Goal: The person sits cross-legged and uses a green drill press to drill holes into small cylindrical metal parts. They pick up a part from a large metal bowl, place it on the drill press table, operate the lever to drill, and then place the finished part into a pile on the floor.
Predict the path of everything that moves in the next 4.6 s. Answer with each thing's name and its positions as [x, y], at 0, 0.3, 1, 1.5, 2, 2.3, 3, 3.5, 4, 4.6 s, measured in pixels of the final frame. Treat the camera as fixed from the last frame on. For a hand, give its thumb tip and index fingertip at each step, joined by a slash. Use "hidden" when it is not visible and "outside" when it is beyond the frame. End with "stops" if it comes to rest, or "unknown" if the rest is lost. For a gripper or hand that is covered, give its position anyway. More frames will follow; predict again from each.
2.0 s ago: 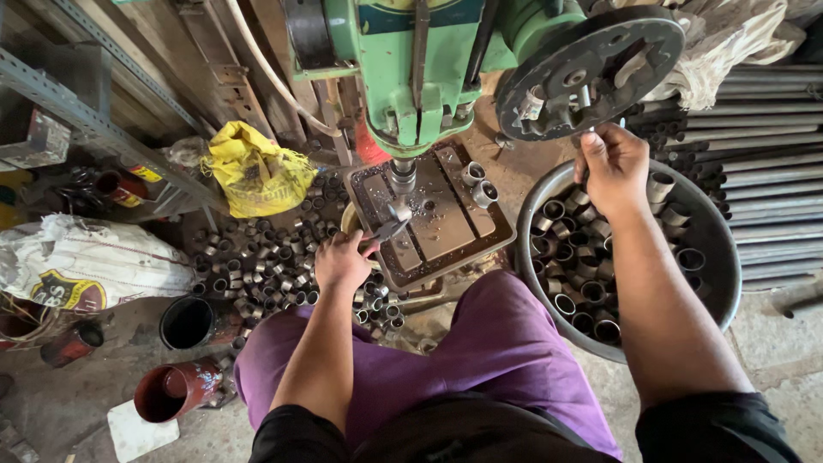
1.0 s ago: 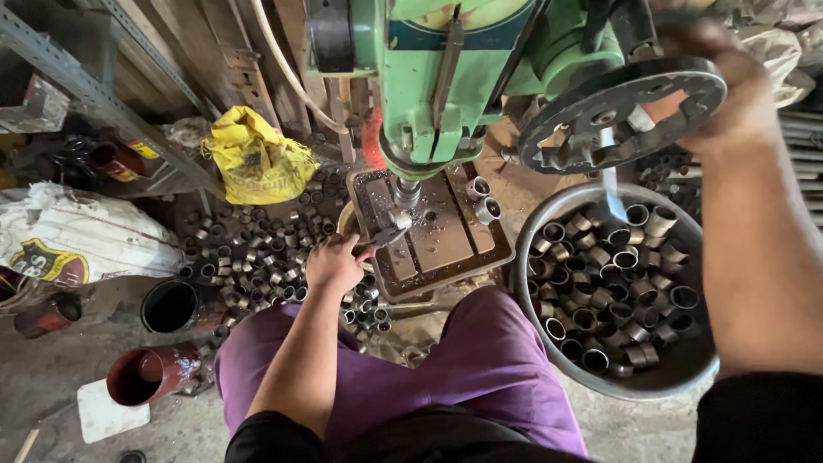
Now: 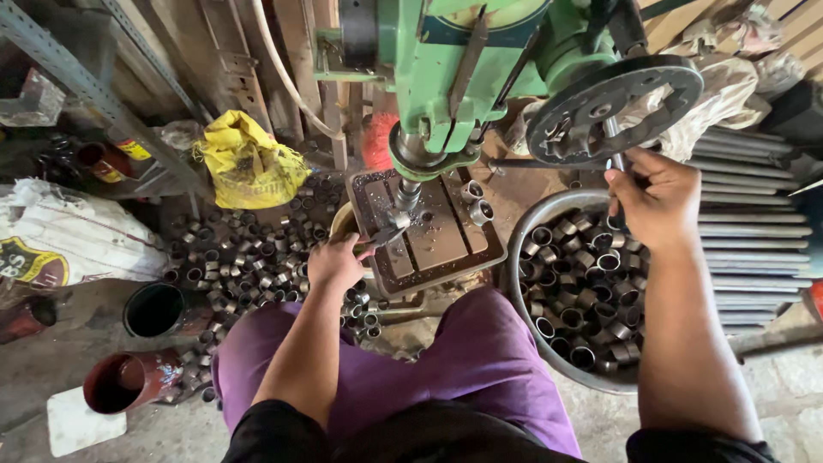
red-handled pliers: [381, 237] [383, 239] [378, 244] [323, 231] [273, 248] [266, 242] [412, 277] [434, 279] [395, 266] [382, 241]
short metal cylinder: [400, 220] [402, 221] [395, 223] [344, 208] hidden hidden hidden hidden hidden hidden
short metal cylinder: hidden hidden hidden hidden hidden hidden [508, 266] [476, 266] [422, 246] [401, 222]
left hand: [368, 252]/[357, 246] [369, 253]/[358, 248] [368, 259]/[353, 247] [305, 256]/[306, 245] [280, 272]/[259, 257] [283, 273]/[280, 256] [382, 303]/[399, 296] [411, 303]/[420, 286] [384, 274]/[372, 263] [373, 250]/[356, 242]
right hand: [609, 173]/[610, 148] [590, 172]/[591, 165] [743, 192]/outside [626, 298]/[637, 287] [597, 323]/[596, 322] [596, 304]/[605, 292] [524, 264]/[528, 242] [483, 264]/[485, 245] [500, 255]/[504, 235] [742, 168]/[738, 157]

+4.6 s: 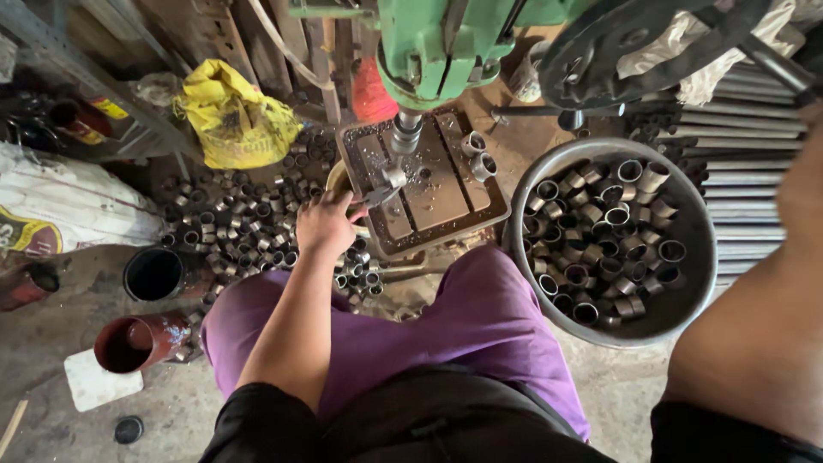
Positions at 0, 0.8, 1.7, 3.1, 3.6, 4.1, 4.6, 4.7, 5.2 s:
right hand: [778, 102]/[774, 89] [647, 119]/[636, 108] [605, 118]/[604, 106] [607, 102]/[597, 126] [648, 6]/[623, 9] outside [640, 110]/[640, 113] [639, 112]/[636, 100] [599, 114]/[600, 113]

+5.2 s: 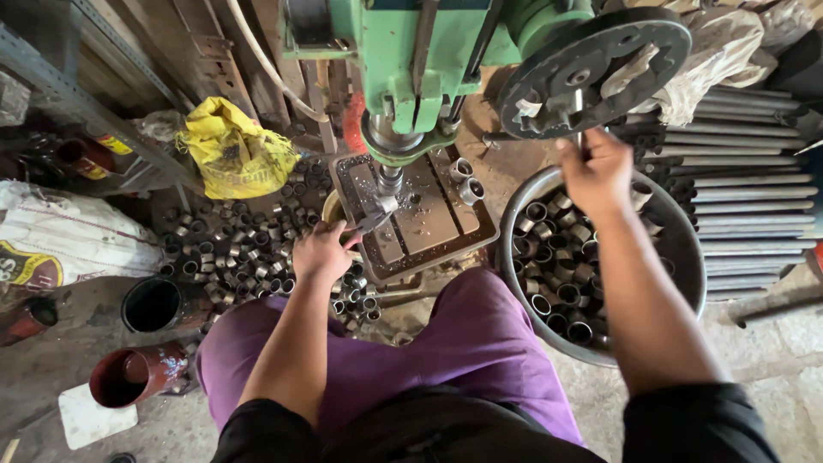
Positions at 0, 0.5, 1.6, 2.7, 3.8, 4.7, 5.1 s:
red-handled pliers: [369, 224] [360, 221] [261, 251] [425, 268] [367, 224] stops
short metal cylinder: hidden hidden hidden [469, 251] [383, 205] stops
left hand: [360, 236]/[343, 226] [350, 235]/[339, 228] [277, 278]/[240, 255] [389, 297]/[403, 282] [353, 239]/[346, 221] [360, 234]/[347, 223] [361, 233]/[346, 224]
right hand: [563, 140]/[565, 140] [688, 176]/[800, 135] [621, 306]/[636, 296] [466, 243]/[469, 230] [745, 95]/[746, 87] [580, 137]/[584, 141] [572, 138]/[580, 140]

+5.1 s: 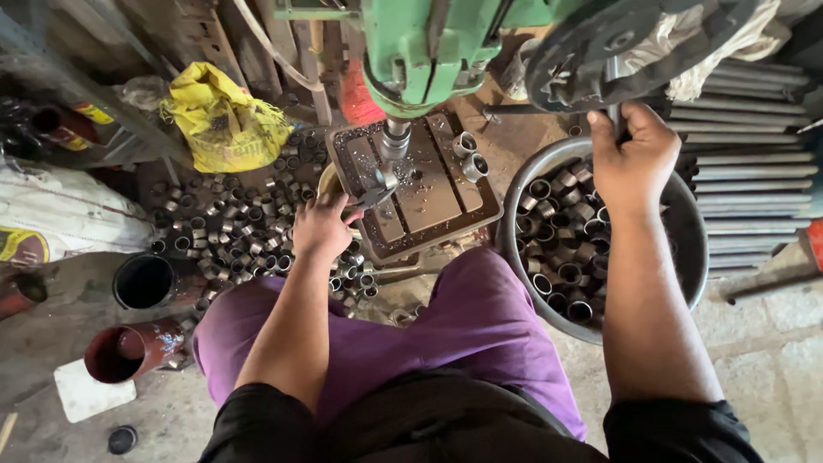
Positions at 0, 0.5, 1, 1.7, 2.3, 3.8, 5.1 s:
drill press feed wheel with lever handles: [637, 39] [644, 40] [655, 41] [654, 38] [653, 36] [638, 41] [656, 36]
red-handled pliers: [370, 199] [373, 203] [372, 205] [372, 204] [370, 205] [368, 202] [342, 202]
short metal cylinder: [387, 179] [388, 182] [388, 183] [387, 184] [385, 184] [385, 183] [359, 178]
left hand: [362, 211]/[346, 201] [364, 220]/[350, 206] [363, 222]/[349, 208] [362, 218]/[347, 208] [363, 219]/[348, 209] [356, 215]/[341, 203] [319, 230]/[315, 219]
right hand: [596, 114]/[603, 117] [594, 114]/[600, 116] [594, 115]/[599, 118] [592, 113]/[595, 117] [588, 107]/[583, 121] [612, 112]/[620, 124] [628, 223]/[632, 213]

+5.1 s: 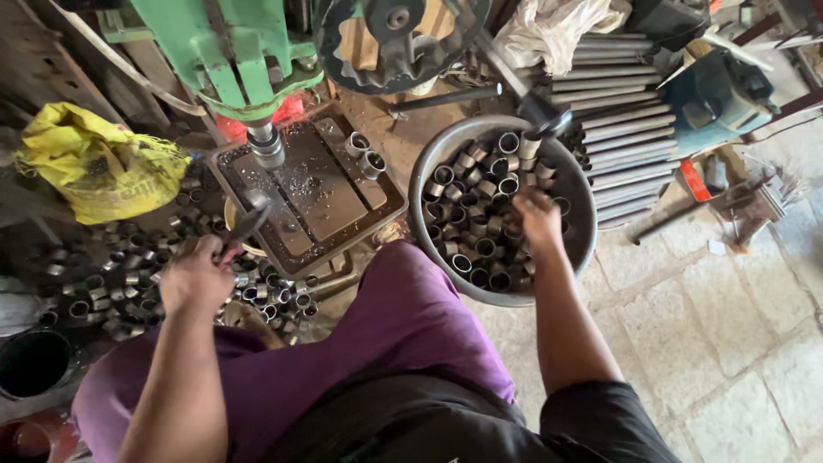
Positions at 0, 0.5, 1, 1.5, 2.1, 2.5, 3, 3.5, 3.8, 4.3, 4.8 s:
drill press feed wheel with lever handles: [399, 21] [399, 21] [399, 21] [399, 21] [399, 21] [460, 40] [447, 37] [449, 33] [460, 35] stops
red-handled pliers: [244, 228] [166, 279] [320, 255] [321, 255] [274, 227] stops
short metal cylinder: hidden hidden [409, 212] [358, 226] [290, 202] stops
left hand: [224, 261]/[219, 251] [171, 289]/[136, 285] [288, 290]/[308, 276] [291, 281]/[300, 270] [261, 238]/[248, 234] [263, 238]/[247, 228] [264, 238]/[245, 229] [263, 238]/[246, 226] stops
right hand: [517, 197]/[520, 187] [501, 217]/[498, 210] [419, 216]/[421, 198] [366, 231]/[367, 207] [542, 127]/[531, 110] [499, 116]/[503, 112] [490, 108]/[477, 104] [461, 112]/[463, 122] [463, 113]/[466, 124] [459, 112]/[460, 116] [456, 112]/[456, 116]

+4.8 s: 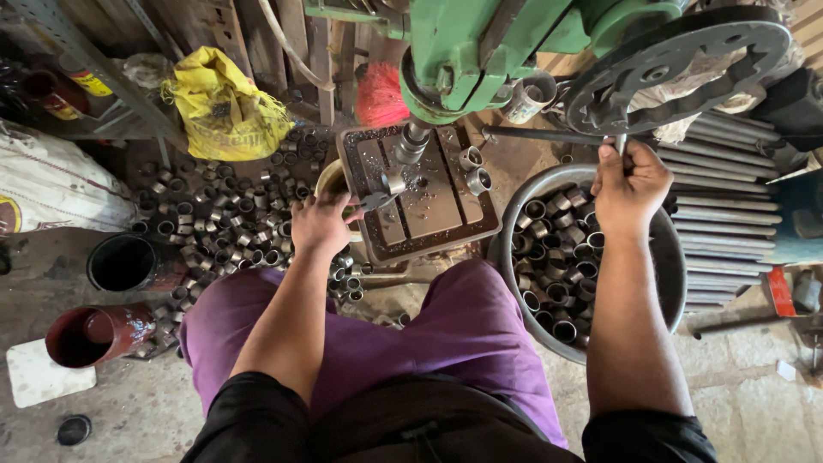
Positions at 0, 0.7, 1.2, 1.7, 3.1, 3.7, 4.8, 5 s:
drill press feed wheel with lever handles: [671, 72] [671, 72] [667, 85] [674, 84] [655, 89] [673, 80] [661, 71] [661, 71]
right hand: [604, 145]/[601, 149] [598, 131]/[580, 144] [736, 16]/[690, 3] [642, 138]/[632, 135] outside [652, 132]/[653, 108] [702, 174]/[766, 148] [671, 180]/[818, 169]

